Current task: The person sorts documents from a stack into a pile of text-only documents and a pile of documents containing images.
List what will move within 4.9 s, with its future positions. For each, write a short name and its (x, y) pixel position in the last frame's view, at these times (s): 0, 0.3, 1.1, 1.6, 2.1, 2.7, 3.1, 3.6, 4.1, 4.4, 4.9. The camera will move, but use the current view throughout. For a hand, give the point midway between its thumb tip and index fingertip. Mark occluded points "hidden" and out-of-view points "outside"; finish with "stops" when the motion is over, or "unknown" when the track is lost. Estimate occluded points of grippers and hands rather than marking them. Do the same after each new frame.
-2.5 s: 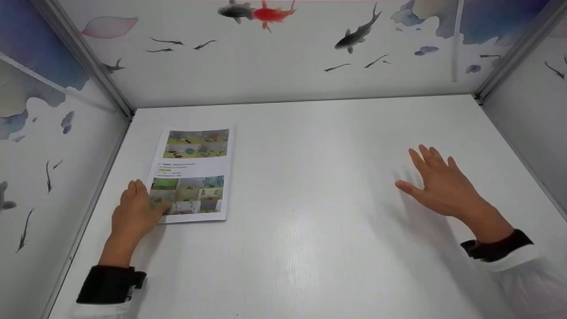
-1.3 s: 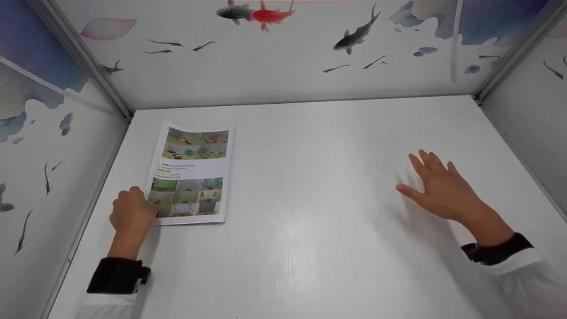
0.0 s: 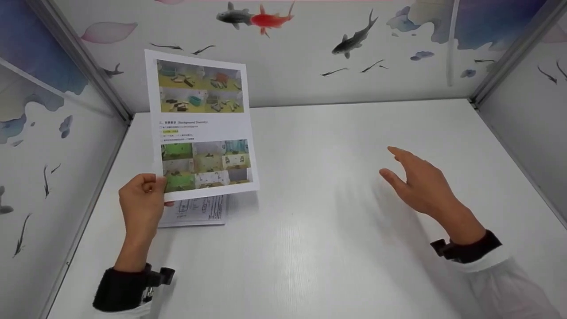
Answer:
sheet with colorful photo grids: (203, 128) (203, 127) (203, 131) (206, 131) (217, 129) (232, 126) (236, 125) (236, 124) (235, 125) (249, 127) (268, 131)
left hand: (172, 179) (171, 180) (169, 181) (170, 181) (183, 181) (175, 184) (126, 207) (46, 223) outside outside outside
right hand: (388, 163) (347, 158) (263, 164) (246, 159) (257, 158) (271, 153) (271, 153) (271, 153) (271, 152) (283, 152) (302, 152)

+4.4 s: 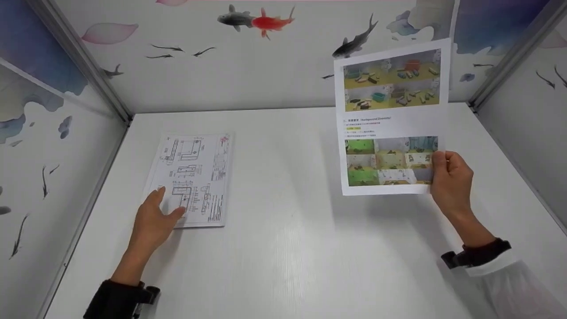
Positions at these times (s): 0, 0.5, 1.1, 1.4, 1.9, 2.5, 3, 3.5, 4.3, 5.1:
sheet with colorful photo grids: (392, 123) (413, 127) (436, 136) (439, 144) (444, 155) (448, 157) (460, 160) stops
left hand: (178, 198) (171, 199) (165, 202) (165, 203) (162, 202) (163, 204) (159, 205) (163, 211) (161, 212) (161, 200)
right hand: (435, 156) (458, 157) (482, 161) (487, 165) (493, 170) (502, 170) (515, 177) (514, 177) (478, 182) (473, 189)

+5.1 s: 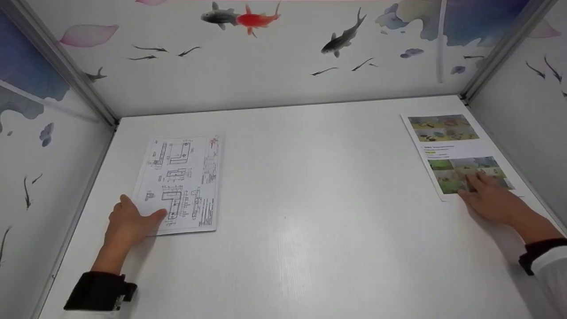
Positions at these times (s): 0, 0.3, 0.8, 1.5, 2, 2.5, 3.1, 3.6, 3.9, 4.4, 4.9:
technical drawing sheets with red stamp: (175, 183) (175, 183) (175, 183) (175, 182) (171, 184) (173, 185) (183, 181) (181, 174) (172, 166) (168, 143) (172, 133)
left hand: (150, 206) (156, 207) (162, 211) (145, 206) (134, 203) (136, 202) (151, 202) (145, 201) (136, 197) (138, 184) (148, 179)
right hand: (466, 182) (466, 182) (467, 182) (467, 182) (467, 182) (467, 182) (466, 183) (466, 182) (471, 178) (466, 155) (403, 142)

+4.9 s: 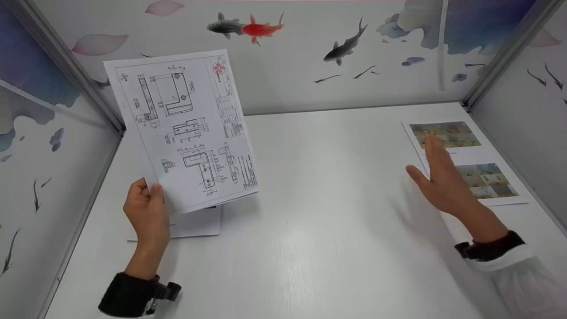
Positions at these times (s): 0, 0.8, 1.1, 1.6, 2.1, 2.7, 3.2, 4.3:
technical drawing sheets with red stamp: (187, 135) (221, 136) (244, 144) (262, 145) (265, 145) (273, 145) (289, 147) (305, 150)
left hand: (163, 181) (193, 179) (212, 185) (229, 186) (243, 184) (252, 187) (271, 186) (276, 200)
right hand: (419, 153) (318, 166) (305, 162) (299, 170) (317, 164) (319, 168) (330, 171) (348, 171)

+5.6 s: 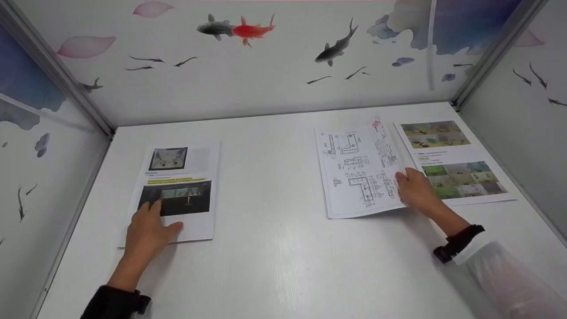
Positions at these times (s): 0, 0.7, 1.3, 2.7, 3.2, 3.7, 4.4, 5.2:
technical drawing sheets with red stamp: (361, 167) (369, 169) (370, 168) (373, 163) stops
left hand: (175, 212) (161, 217) (158, 220) (159, 222) (158, 222) (155, 221) (156, 220) (155, 217)
right hand: (399, 177) (411, 175) (415, 179) (425, 171) (391, 202) stops

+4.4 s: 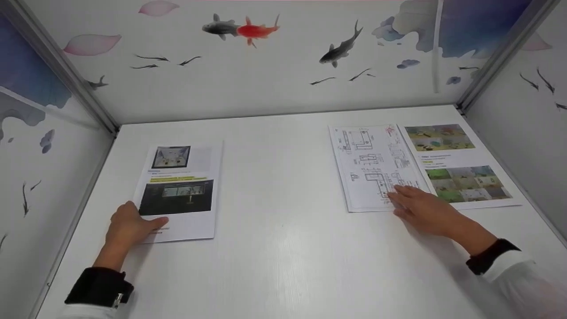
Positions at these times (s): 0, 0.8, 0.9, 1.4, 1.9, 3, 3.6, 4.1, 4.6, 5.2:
sheet with two dark photos and highlighted text: (174, 191) (177, 189) (176, 189) (173, 175) (191, 143) (276, 137) (296, 144) (297, 158) (297, 170) (298, 171)
left hand: (157, 218) (157, 215) (154, 213) (139, 202) (164, 187) (246, 181) (263, 182) (266, 190) (264, 193) (263, 197)
right hand: (395, 204) (394, 204) (394, 204) (393, 204) (391, 183) (331, 173) (336, 181) (338, 186) stops

